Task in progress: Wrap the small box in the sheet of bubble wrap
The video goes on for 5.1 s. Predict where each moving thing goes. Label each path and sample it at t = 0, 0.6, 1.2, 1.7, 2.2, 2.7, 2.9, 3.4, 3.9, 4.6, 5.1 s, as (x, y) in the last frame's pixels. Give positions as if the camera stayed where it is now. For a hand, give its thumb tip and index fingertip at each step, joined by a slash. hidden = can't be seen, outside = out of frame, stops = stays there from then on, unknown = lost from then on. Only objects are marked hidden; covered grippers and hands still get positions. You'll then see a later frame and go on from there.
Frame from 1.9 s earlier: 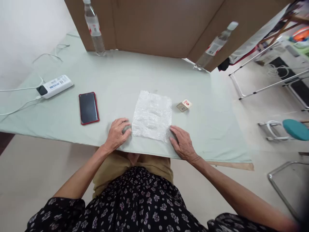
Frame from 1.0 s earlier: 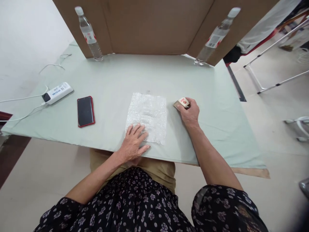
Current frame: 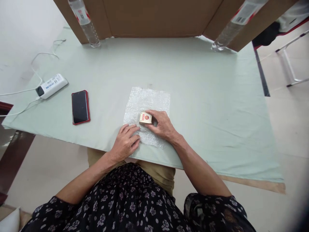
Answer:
sheet of bubble wrap: (147, 116) (150, 106) (148, 108) (147, 111) stops
left hand: (138, 139)/(140, 140) (142, 114)/(142, 116) (145, 117)/(140, 120) (145, 119)/(141, 122) (144, 119)/(140, 121) (132, 117)/(131, 113) (129, 119)/(126, 114) (131, 119)/(127, 119) (134, 119)/(127, 115) (133, 120)/(131, 120) (133, 120)/(128, 121)
right hand: (144, 124)/(142, 112) (155, 120)/(155, 117) (154, 117)/(156, 119) (154, 119)/(157, 121) (160, 117)/(160, 117) (144, 126)/(143, 121) stops

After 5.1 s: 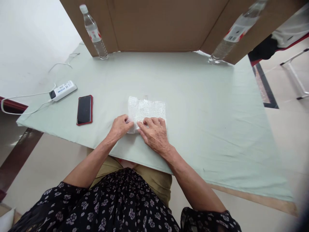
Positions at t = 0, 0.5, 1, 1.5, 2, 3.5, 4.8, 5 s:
left hand: (131, 123)/(126, 124) (138, 122)/(137, 121) (141, 126)/(144, 124) (142, 127)/(147, 123) (142, 128)/(146, 122) (144, 127)/(147, 124) (144, 127)/(144, 115) (145, 127)/(148, 119)
right hand: (139, 128)/(139, 124) (140, 129)/(140, 124) (151, 126)/(148, 127) (161, 128)/(170, 119) (155, 123)/(166, 111) (149, 120)/(155, 108) (149, 120)/(147, 105) (149, 119)/(146, 107)

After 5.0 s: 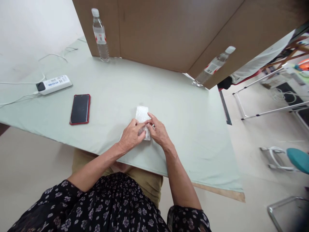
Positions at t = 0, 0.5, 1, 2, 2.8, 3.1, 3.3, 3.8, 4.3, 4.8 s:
sheet of bubble wrap: (143, 121) (143, 121) (144, 127) (142, 125) (142, 126) (142, 125) (143, 123) (143, 124) (141, 129) (142, 129)
left hand: (143, 131)/(147, 125) (143, 132)/(145, 126) (142, 131)/(138, 122) (143, 131)/(141, 123) (143, 133)/(145, 123) (143, 131)/(144, 124) (144, 128)/(144, 121) (144, 129)/(144, 117) (144, 130)/(145, 121) (144, 124)/(143, 123)
right hand: (148, 125)/(146, 113) (143, 117)/(145, 114) (146, 124)/(144, 125) (147, 123)/(149, 119) (141, 134)/(142, 123) (141, 136)/(148, 115) (140, 131)/(148, 114) (143, 128)/(149, 114) (144, 120)/(142, 120) (144, 125)/(141, 125)

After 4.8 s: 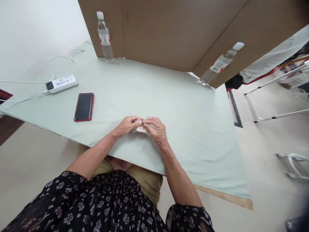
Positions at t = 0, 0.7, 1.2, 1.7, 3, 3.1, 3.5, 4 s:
left hand: (143, 122)/(143, 121) (142, 118)/(143, 118) (139, 119)/(140, 112) (139, 120)/(143, 119) (139, 121)/(142, 121) (139, 121)/(142, 121) (136, 120)/(139, 116) (138, 119)/(142, 113)

